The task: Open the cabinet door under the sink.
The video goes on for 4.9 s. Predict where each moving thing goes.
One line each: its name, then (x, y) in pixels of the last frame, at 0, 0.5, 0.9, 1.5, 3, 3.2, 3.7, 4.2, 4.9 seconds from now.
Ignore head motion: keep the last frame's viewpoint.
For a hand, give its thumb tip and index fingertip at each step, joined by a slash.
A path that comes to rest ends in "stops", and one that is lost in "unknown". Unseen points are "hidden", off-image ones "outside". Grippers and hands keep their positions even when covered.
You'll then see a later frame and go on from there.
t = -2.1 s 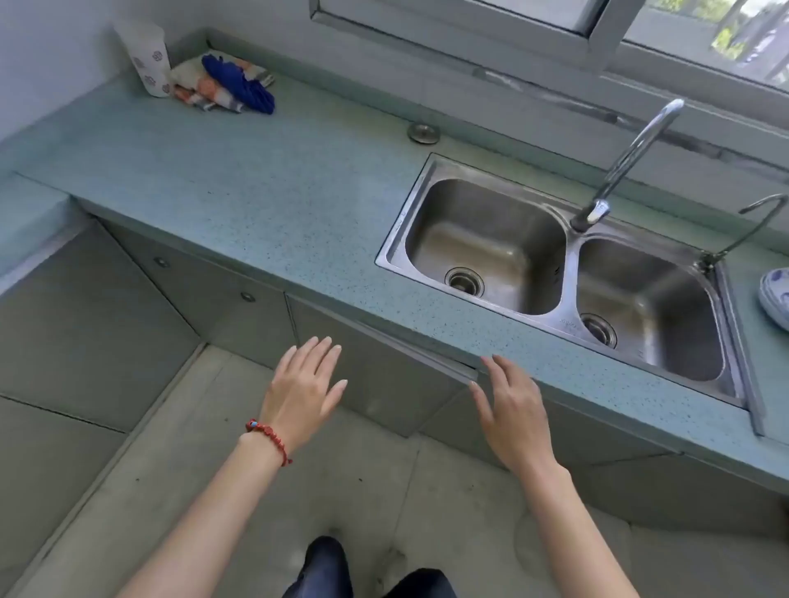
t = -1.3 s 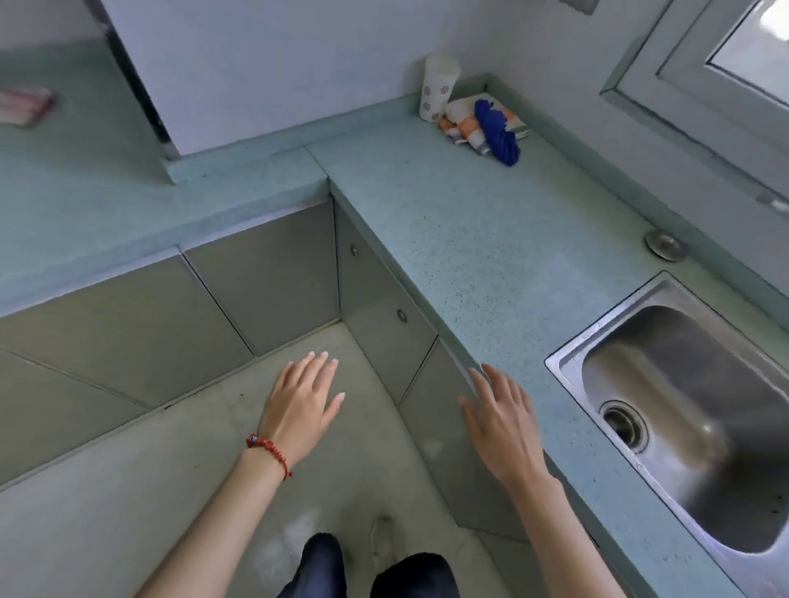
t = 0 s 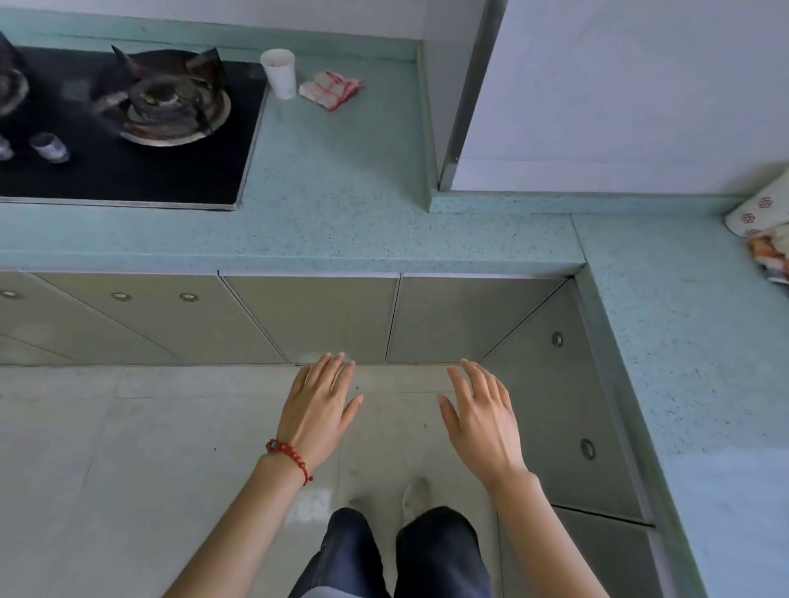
olive-grey cabinet door: (323, 318) (323, 318) (323, 318) (325, 317) (287, 338) (285, 339) (289, 348) (283, 359) (269, 368)
olive-grey cabinet door: (459, 316) (459, 316) (459, 316) (463, 313) (497, 329) (501, 332) (502, 342) (506, 355) (521, 371)
left hand: (357, 378)/(343, 376) (387, 319)/(371, 322) (398, 296)/(382, 291) (384, 275)/(386, 266) (376, 332)/(371, 339) (373, 338)/(367, 346) (353, 371)/(342, 377) (322, 403)/(311, 407) (282, 429)/(277, 429)
right hand: (446, 394)/(454, 378) (449, 324)/(451, 316) (428, 298)/(431, 292) (422, 276)/(422, 266) (437, 337)/(445, 342) (444, 347)/(454, 351) (463, 370)/(476, 379) (485, 394)/(494, 402) (541, 431)/(541, 426)

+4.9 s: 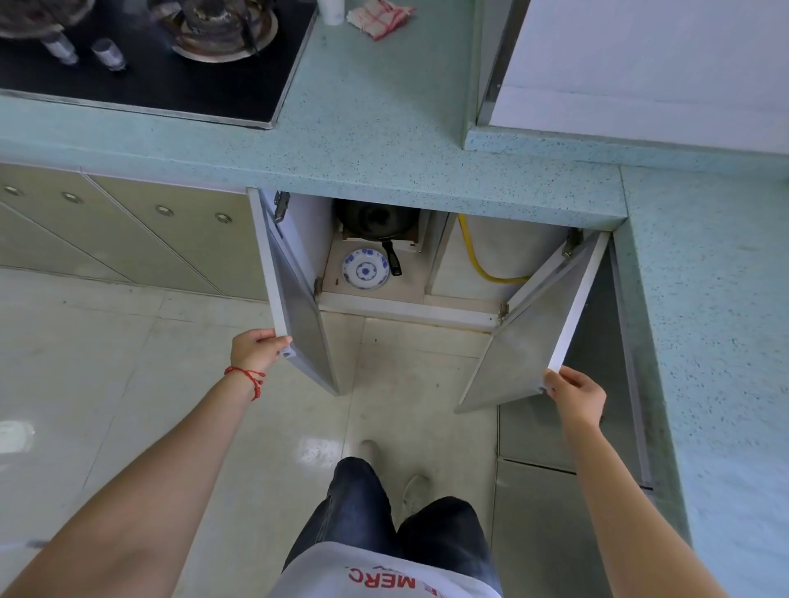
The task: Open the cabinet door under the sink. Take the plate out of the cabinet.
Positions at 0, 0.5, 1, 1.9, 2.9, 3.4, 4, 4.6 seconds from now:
olive-grey cabinet door: (292, 302) (293, 301) (282, 306) (237, 306) stops
olive-grey cabinet door: (539, 333) (543, 337) (545, 338) (571, 359) stops
left hand: (291, 338)/(287, 338) (279, 340)/(278, 342) (260, 355)/(257, 332) (354, 317)/(344, 290) (357, 276)/(349, 266) (358, 282)/(349, 272) (349, 281)/(343, 273) (350, 283)/(349, 273)
right hand: (545, 378)/(546, 374) (578, 385)/(582, 379) (536, 389)/(553, 370) (394, 317)/(407, 302) (384, 276)/(389, 268) (373, 286)/(377, 276) (382, 284)/(386, 275) (380, 281)/(383, 272)

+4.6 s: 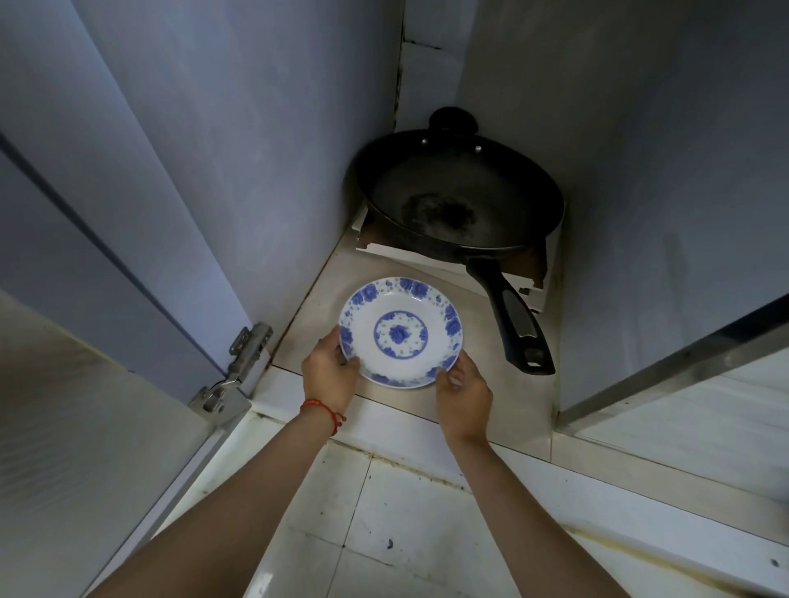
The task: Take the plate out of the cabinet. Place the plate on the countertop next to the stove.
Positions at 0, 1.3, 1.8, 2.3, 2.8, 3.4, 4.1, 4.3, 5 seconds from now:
blue and white floral plate: (399, 333) (393, 377) (365, 383) (365, 334) (449, 232) hidden hidden hidden hidden
left hand: (354, 356)/(356, 328) (330, 375)/(335, 353) (283, 387)/(282, 354) (242, 340)/(239, 286) (299, 230)/(310, 167) unknown
right hand: (437, 368)/(450, 344) (450, 382)/(447, 369) (439, 390)/(441, 366) (478, 345)/(482, 307) (606, 234)/(601, 196) unknown

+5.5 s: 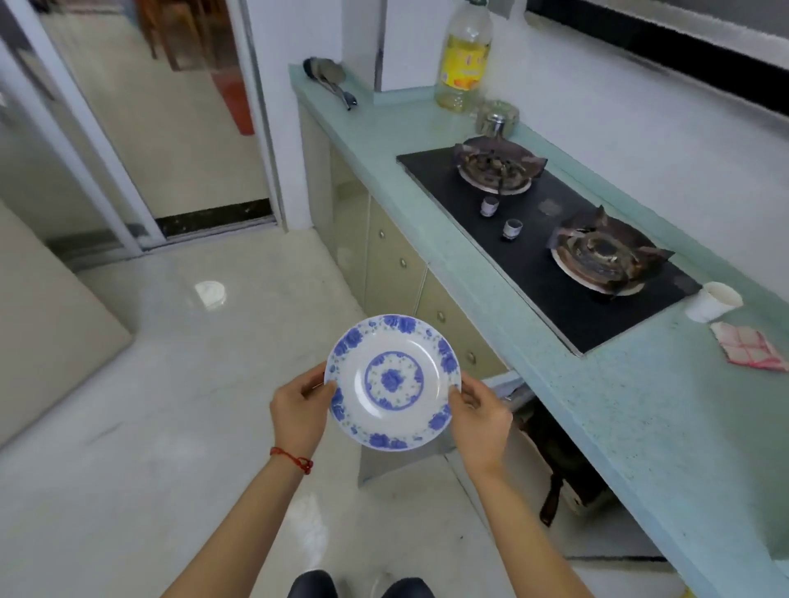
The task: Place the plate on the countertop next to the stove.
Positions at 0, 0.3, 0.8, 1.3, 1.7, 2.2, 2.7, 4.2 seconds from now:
blue and white floral plate: (393, 382) (315, 401) (190, 420) (159, 364) (185, 278) (179, 216) (174, 170) (276, 114)
left hand: (330, 384)/(333, 361) (250, 424)/(249, 397) (118, 455)/(116, 430) (93, 384)/(95, 369) (131, 291)/(131, 282) (133, 222)/(136, 216) (132, 169)/(137, 166) (255, 106)/(261, 103)
right hand: (450, 388)/(449, 374) (372, 389)/(365, 376) (253, 398)/(247, 384) (214, 348)/(210, 337) (230, 269)/(230, 260) (218, 211)/(218, 206) (210, 171)/(207, 166) (296, 123)/(295, 118)

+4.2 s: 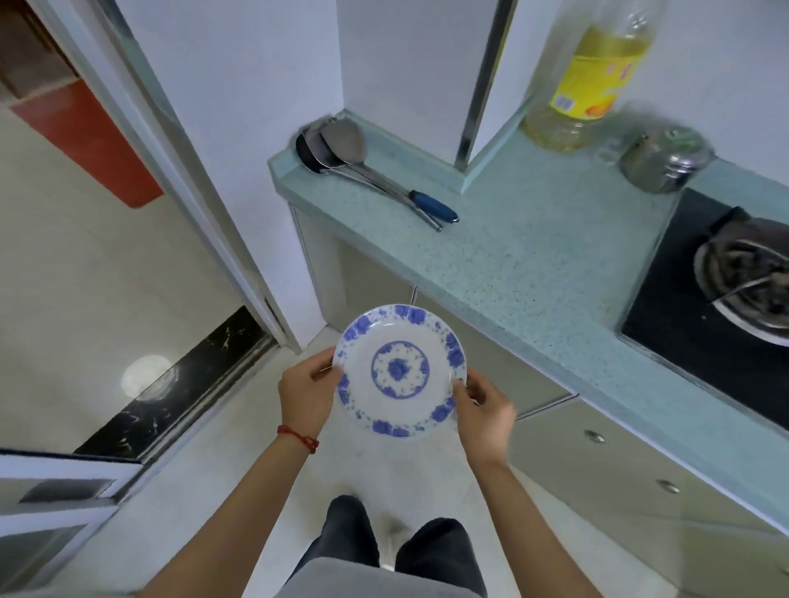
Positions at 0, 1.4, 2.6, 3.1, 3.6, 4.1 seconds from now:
blue and white floral plate: (399, 370) (567, 235) (559, 221) (561, 217) (563, 212) (569, 210)
left hand: (341, 365)/(341, 345) (519, 220)/(519, 209) (515, 208)/(518, 198) (519, 202)/(523, 194) (530, 199)/(528, 188) (550, 217)/(549, 201)
right hand: (460, 380)/(452, 368) (612, 258)/(611, 248) (598, 245)/(596, 238) (600, 239)/(598, 232) (607, 235)/(615, 235) (619, 240)/(628, 235)

